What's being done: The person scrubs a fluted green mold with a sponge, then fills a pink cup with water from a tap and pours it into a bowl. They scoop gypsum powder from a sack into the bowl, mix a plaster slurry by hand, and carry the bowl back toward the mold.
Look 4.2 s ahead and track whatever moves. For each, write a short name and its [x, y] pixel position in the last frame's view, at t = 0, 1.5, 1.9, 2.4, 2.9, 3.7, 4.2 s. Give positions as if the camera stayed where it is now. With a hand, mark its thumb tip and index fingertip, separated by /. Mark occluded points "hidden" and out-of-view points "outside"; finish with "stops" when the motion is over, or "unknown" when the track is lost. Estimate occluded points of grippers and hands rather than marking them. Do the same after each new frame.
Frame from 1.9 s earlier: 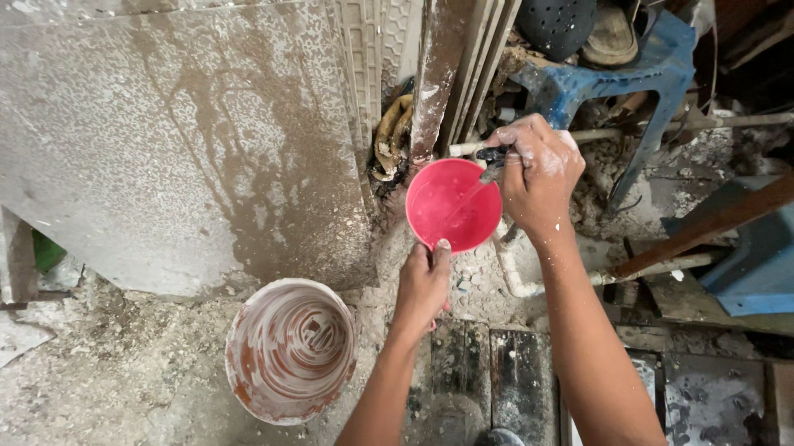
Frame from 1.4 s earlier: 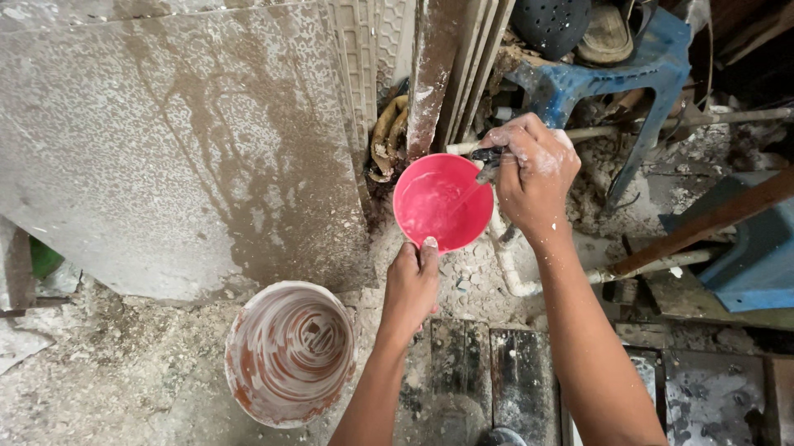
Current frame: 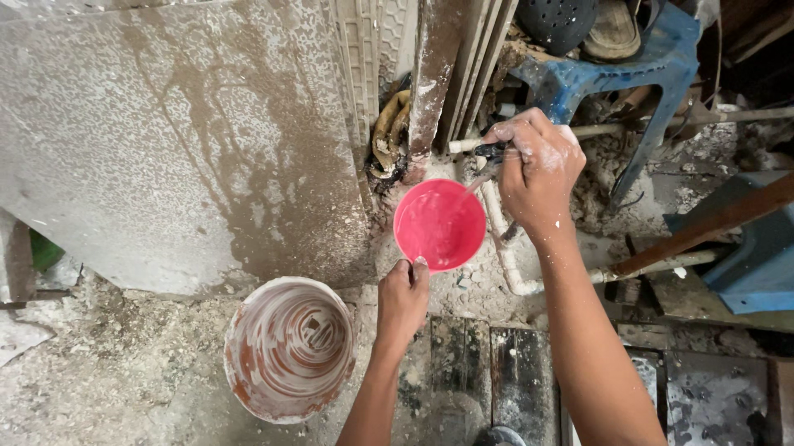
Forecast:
pink plastic cup with handle: [439, 224] [449, 227] [450, 224] [452, 217] [448, 215] [457, 209] [457, 210]
left hand: [420, 264]/[424, 281] [432, 265]/[435, 279] [432, 263]/[437, 276] [436, 255]/[439, 273] [431, 254]/[436, 267] [437, 251]/[443, 266] [437, 250]/[442, 266]

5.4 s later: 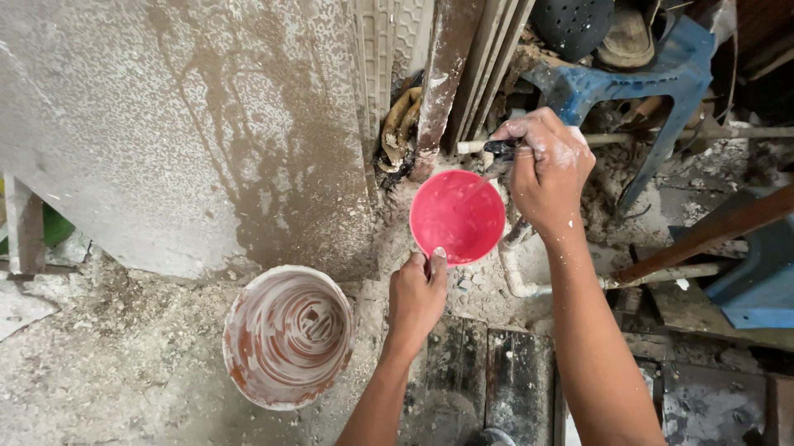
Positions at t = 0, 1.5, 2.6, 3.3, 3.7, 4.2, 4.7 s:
pink plastic cup with handle: [457, 217] [460, 211] [346, 294] [208, 354] [220, 331] [256, 301] [370, 241]
plaster-coated orange bowl: [288, 337] [288, 337] [288, 337] [303, 329] [301, 330] [298, 338] [294, 336]
water tap with black handle: [501, 150] [503, 144] hidden hidden [554, 147] stops
left hand: [436, 258]/[439, 275] [437, 252]/[441, 258] [303, 328]/[299, 341] [202, 408]/[179, 420] [224, 378]/[203, 383] [245, 370]/[234, 355] [348, 290]/[333, 281]
right hand: [529, 142]/[506, 136] [537, 134]/[508, 129] [481, 256]/[470, 264] [353, 326]/[359, 297] [346, 319]/[355, 279] [348, 333]/[343, 310] [578, 176]/[579, 146]

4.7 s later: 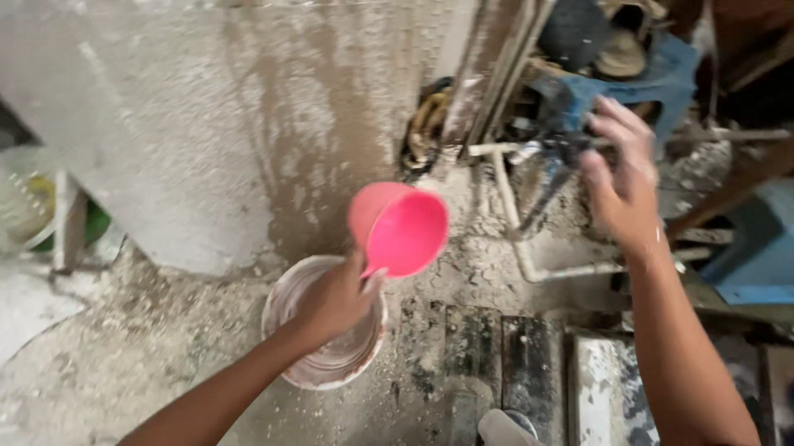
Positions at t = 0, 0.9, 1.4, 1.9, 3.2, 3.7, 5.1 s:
pink plastic cup with handle: [399, 230] [482, 195] [471, 200] [475, 203] [472, 207] stops
water tap with black handle: [564, 149] [535, 147] [539, 146] [531, 147] [520, 148] stops
left hand: [381, 275]/[365, 268] [475, 245]/[469, 246] [469, 248]/[463, 249] [470, 255]/[466, 255] [472, 253]/[467, 257] [471, 257]/[466, 261] [472, 259]/[468, 263]
right hand: [592, 160]/[592, 136] [508, 136]/[541, 136] [513, 134]/[543, 136] [540, 124]/[546, 128] [551, 137]/[525, 131] stops

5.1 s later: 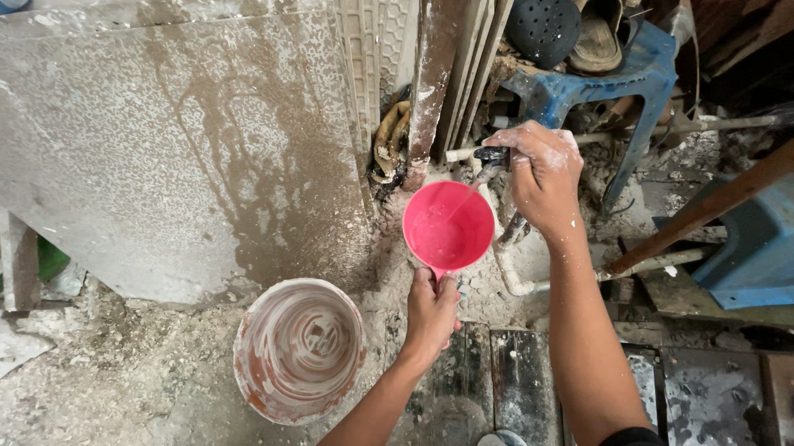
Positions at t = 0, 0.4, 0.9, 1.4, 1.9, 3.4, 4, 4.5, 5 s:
water tap with black handle: [493, 156] [492, 156] [491, 156] [491, 157] [492, 157] [492, 158] [493, 159] [499, 161] [522, 160]
right hand: [521, 150]/[495, 143] [521, 149]/[495, 143] [520, 148]/[494, 143] [518, 148]/[494, 144] [520, 149]/[496, 142] [520, 149]/[497, 143] [519, 147]/[498, 143] [523, 147]/[497, 149] [541, 150]/[528, 170]

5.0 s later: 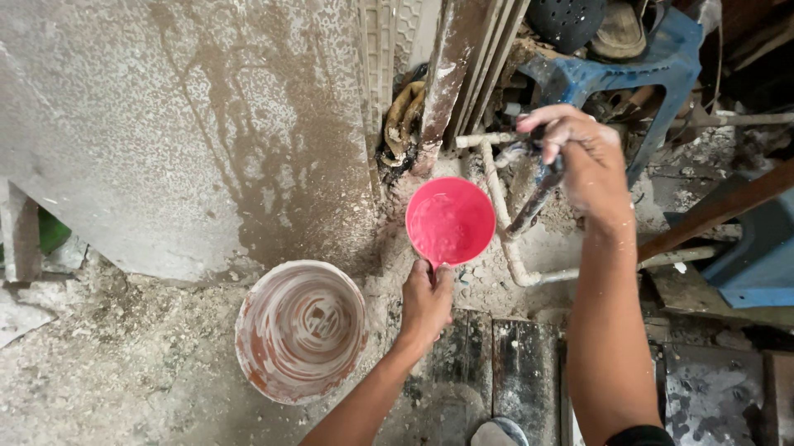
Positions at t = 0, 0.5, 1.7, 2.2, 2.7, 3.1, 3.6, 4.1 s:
pink plastic cup with handle: [450, 221] [378, 248] [292, 288] hidden hidden hidden outside outside
plaster-coated orange bowl: [301, 332] [301, 332] [301, 332] [301, 332] [301, 332] [299, 329] [279, 354] outside
left hand: [446, 270]/[445, 267] [362, 290]/[347, 294] [263, 339]/[267, 324] unknown
right hand: [560, 137]/[546, 157] [582, 172]/[562, 181] [372, 285]/[361, 280] [448, 229]/[441, 217] [374, 305]/[369, 298] [321, 337]/[342, 338] [302, 319]/[314, 320] outside

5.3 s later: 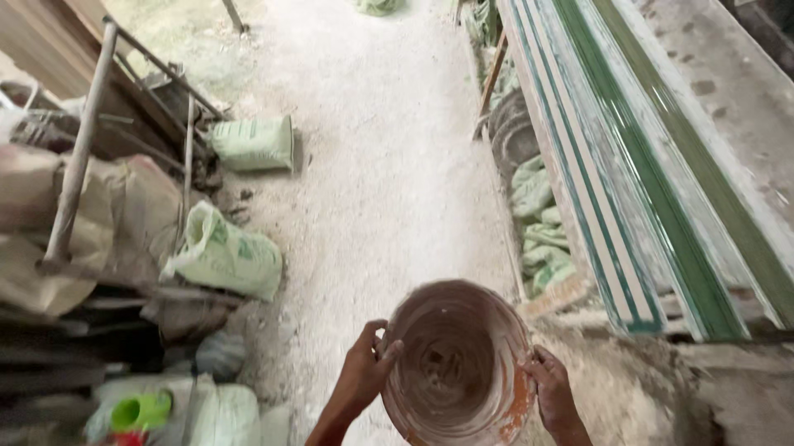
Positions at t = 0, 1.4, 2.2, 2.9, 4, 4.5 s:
plaster-coated orange bowl: [457, 364] outside outside outside [390, 19] [386, 6]
left hand: [399, 344]/[388, 328] outside outside outside [377, 20]/[381, 27] outside
right hand: [524, 361]/[526, 365] outside outside outside [405, 43]/[408, 48] [409, 15]/[419, 13]

